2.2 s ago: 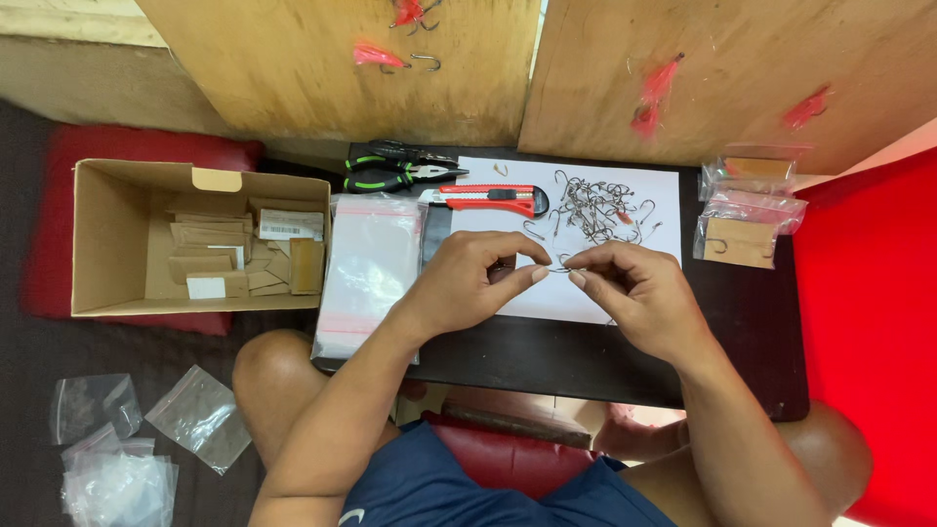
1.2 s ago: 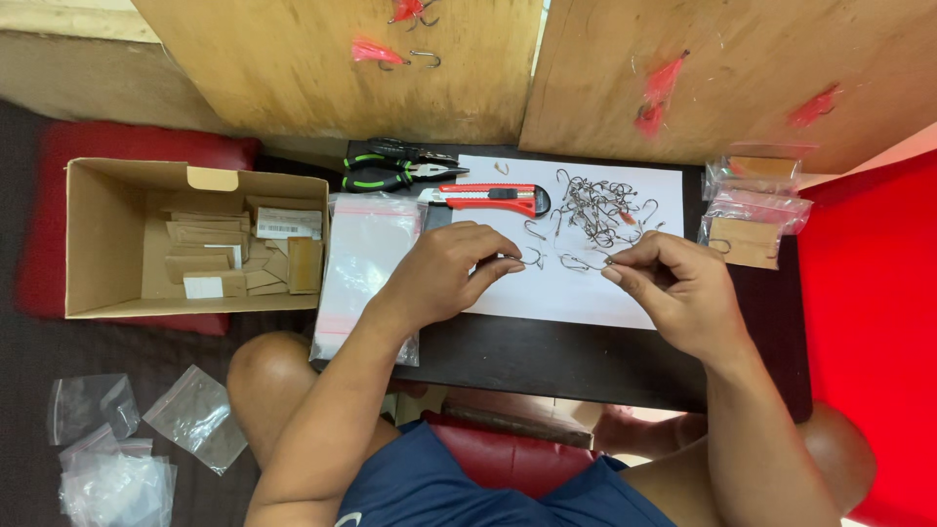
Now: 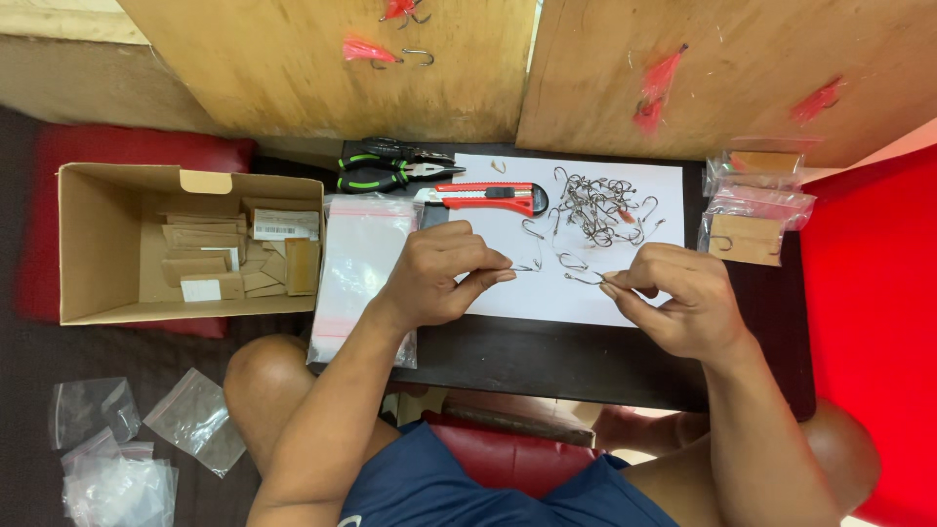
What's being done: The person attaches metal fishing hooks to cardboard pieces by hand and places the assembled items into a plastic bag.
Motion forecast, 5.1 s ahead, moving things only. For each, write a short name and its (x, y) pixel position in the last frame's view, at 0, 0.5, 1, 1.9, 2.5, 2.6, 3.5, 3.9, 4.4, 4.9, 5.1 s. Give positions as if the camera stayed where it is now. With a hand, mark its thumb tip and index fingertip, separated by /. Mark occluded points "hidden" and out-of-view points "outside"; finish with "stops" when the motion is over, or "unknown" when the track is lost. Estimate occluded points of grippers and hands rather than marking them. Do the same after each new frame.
fishing hooks tied on clear line: (568, 275) (563, 276) (554, 258) (580, 277) (570, 269) (575, 268) (601, 275) (563, 295) (601, 286) (611, 277) (600, 273)
left hand: (513, 268)/(508, 272) (507, 266)/(502, 269) (491, 255)/(487, 259) (557, 301)/(568, 267) (542, 274)/(545, 274) (541, 274)/(545, 274) (532, 269)/(535, 270) (507, 254)/(511, 254) (479, 244)/(478, 245) (488, 252)/(486, 255) (484, 254)/(484, 252)
right hand: (607, 283)/(609, 291) (605, 286)/(601, 284) (611, 260)/(613, 257) (589, 282)/(583, 284) (589, 274)/(577, 265) (595, 267)/(587, 247) (646, 254)/(623, 231) (579, 299)/(568, 288) (617, 296)/(613, 295) (637, 278)/(631, 278) (626, 275)/(624, 273)

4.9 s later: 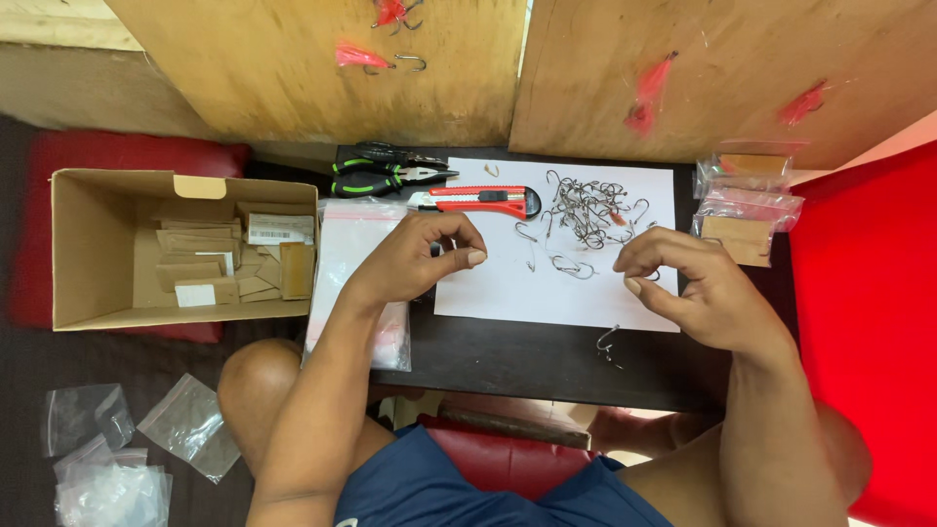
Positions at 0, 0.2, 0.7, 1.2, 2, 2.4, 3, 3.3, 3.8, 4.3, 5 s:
fishing hooks tied on clear line: (603, 278) (592, 274) (574, 301) (573, 288) (570, 286) (559, 282) (568, 281) (571, 269) (563, 297) (564, 273) (556, 252)
left hand: (482, 254)/(480, 257) (478, 256)/(478, 254) (562, 317)/(565, 296) (542, 290)/(532, 299) (552, 288)/(546, 294) (533, 281)/(522, 286) (512, 271)/(507, 271) (503, 266)/(498, 266) (500, 280)/(497, 283) (511, 269)/(505, 271) (497, 247)/(492, 252)
right hand: (629, 279)/(624, 279) (618, 276)/(616, 274) (580, 309)/(576, 303) (597, 298)/(594, 288) (593, 279)/(582, 281) (607, 295)/(594, 283) (609, 295)/(614, 294) (627, 283)/(615, 269) (630, 311)/(617, 314) (633, 275)/(616, 278) (621, 278)/(604, 253)

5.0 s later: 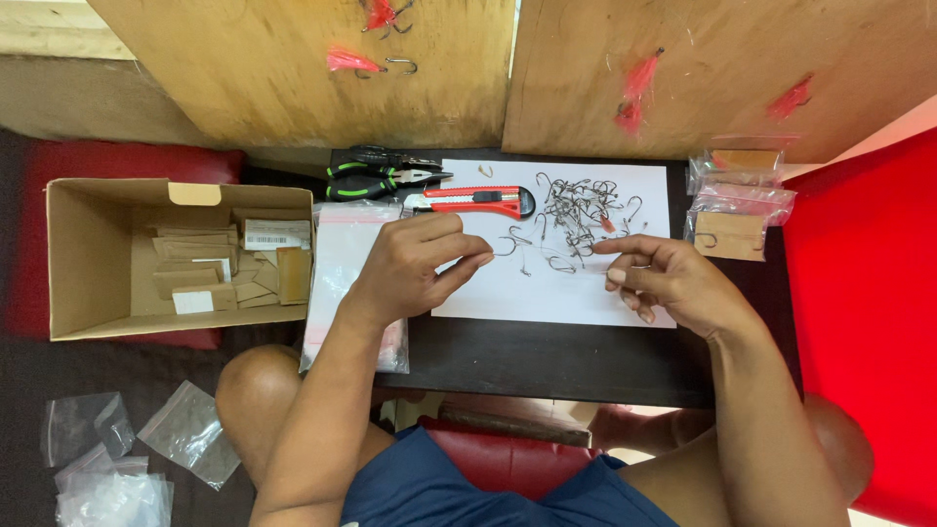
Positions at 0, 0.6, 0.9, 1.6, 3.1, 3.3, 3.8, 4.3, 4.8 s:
fishing hooks tied on clear line: (549, 253) (549, 264) (552, 264) (561, 258) (574, 302) (579, 302) (572, 296) (578, 296) (581, 303)
left hand: (489, 250)/(484, 255) (477, 263)/(479, 269) (483, 268)/(479, 275) (484, 263)/(483, 268) (553, 304)/(566, 295) (565, 307)/(568, 296) (556, 297)/(563, 297) (563, 300)/(567, 297) (563, 319)/(569, 298)
right hand: (615, 278)/(598, 253) (622, 276)/(615, 271) (627, 253)/(623, 234) (649, 248)/(639, 238) (596, 305)/(592, 297) (593, 308)/(591, 297) (589, 299)/(584, 294) (604, 296)/(593, 294) (610, 295)/(602, 289)

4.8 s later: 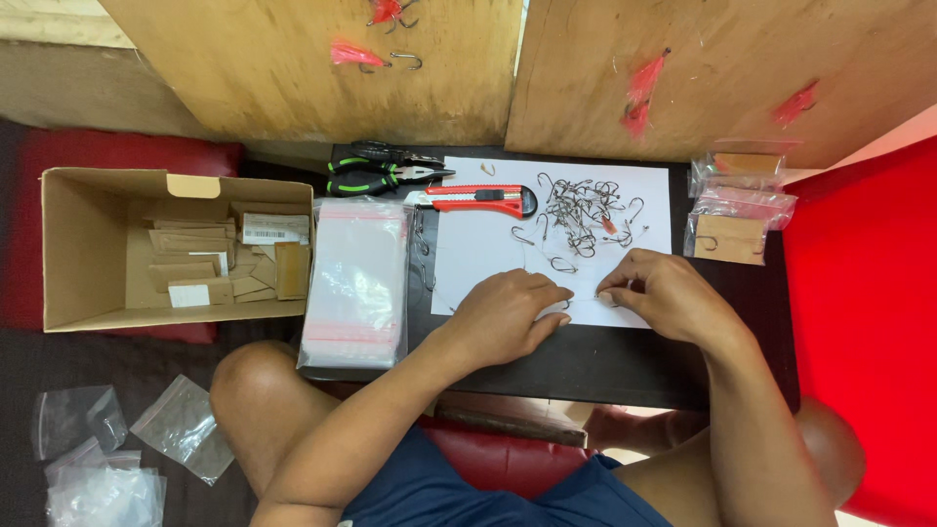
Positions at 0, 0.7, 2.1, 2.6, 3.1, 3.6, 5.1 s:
fishing hooks tied on clear line: (581, 302) (566, 305) (566, 305) (566, 305) (566, 305) (566, 305) (604, 295)
cardboard piece with orange edge: (291, 272) (291, 272) (291, 272) (291, 272) (289, 261) (426, 273) (554, 288)
left hand: (563, 317)/(570, 296) (426, 208)/(430, 195) (295, 243)/(294, 237) (300, 241)/(296, 239) (271, 243)/(273, 247) (407, 255)/(415, 251) (547, 287)/(541, 276)
right hand: (610, 294)/(602, 288) (608, 275)/(600, 266) (319, 275)/(316, 271) (343, 268)/(340, 264) (392, 271)/(389, 262) (439, 276)/(435, 262) (623, 305)/(618, 295)

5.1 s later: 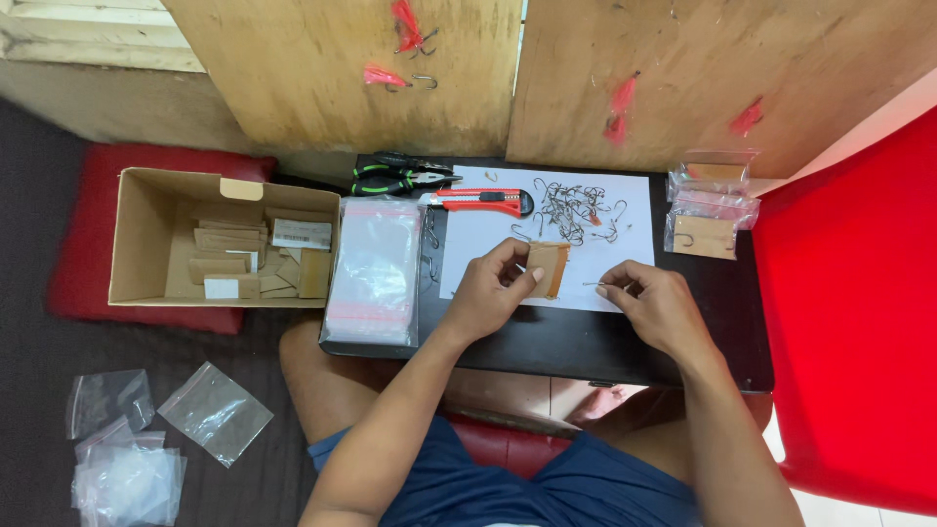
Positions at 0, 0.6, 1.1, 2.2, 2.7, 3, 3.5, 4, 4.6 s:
fishing hooks tied on clear line: (591, 285) (591, 235) (560, 218) (526, 275) (525, 287) (542, 303) (566, 220) (561, 218) (547, 237)
cardboard piece with orange edge: (545, 271) (542, 223) (536, 232) (533, 217) (529, 230) (523, 228) (538, 228) (527, 230) (527, 263)
left hand: (539, 272)/(534, 264) (537, 226)/(535, 216) (534, 235)/(530, 226) (532, 231)/(517, 178) (528, 223)/(520, 199) (503, 200)/(498, 201) (520, 208)/(514, 186) (514, 214)/(514, 214) (529, 251)/(535, 225)
right hand: (608, 295)/(604, 287) (596, 237)/(598, 224) (563, 216)/(561, 209) (547, 231)/(560, 222) (542, 234)/(547, 234) (544, 245)/(557, 232) (571, 227)/(570, 215) (570, 235)/(571, 219) (561, 237)/(558, 234)

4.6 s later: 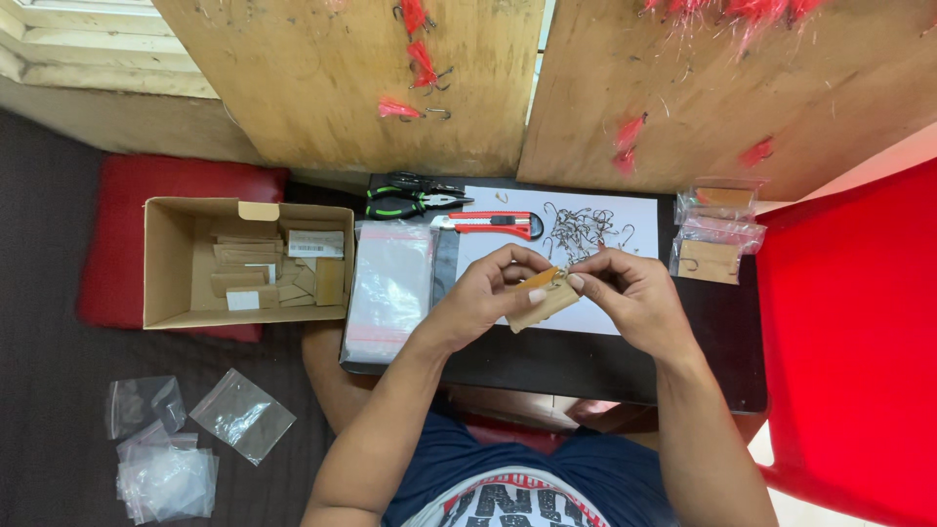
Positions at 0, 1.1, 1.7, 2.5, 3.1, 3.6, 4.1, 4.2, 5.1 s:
fishing hooks tied on clear line: (561, 278) (550, 282) (552, 287) (555, 264) (547, 265) (540, 257) (544, 255) (543, 257) (530, 263)
cardboard piece with orange edge: (540, 299) (539, 307) (536, 303) (541, 284) (532, 279) (530, 278) (535, 277) (534, 277) (530, 261)
left hand: (543, 294)/(549, 263) (542, 305)/(545, 285) (536, 301)/(539, 290) (538, 282)/(535, 265) (540, 275)/(527, 261) (530, 263)/(521, 260) stops
right hand: (574, 277)/(571, 273) (563, 274)/(562, 274) (569, 281)/(574, 280) (572, 257)/(570, 257) (561, 256)/(561, 262) (556, 251)/(553, 251) (565, 247)/(561, 246) (566, 249)/(560, 249) (541, 257)/(539, 257)

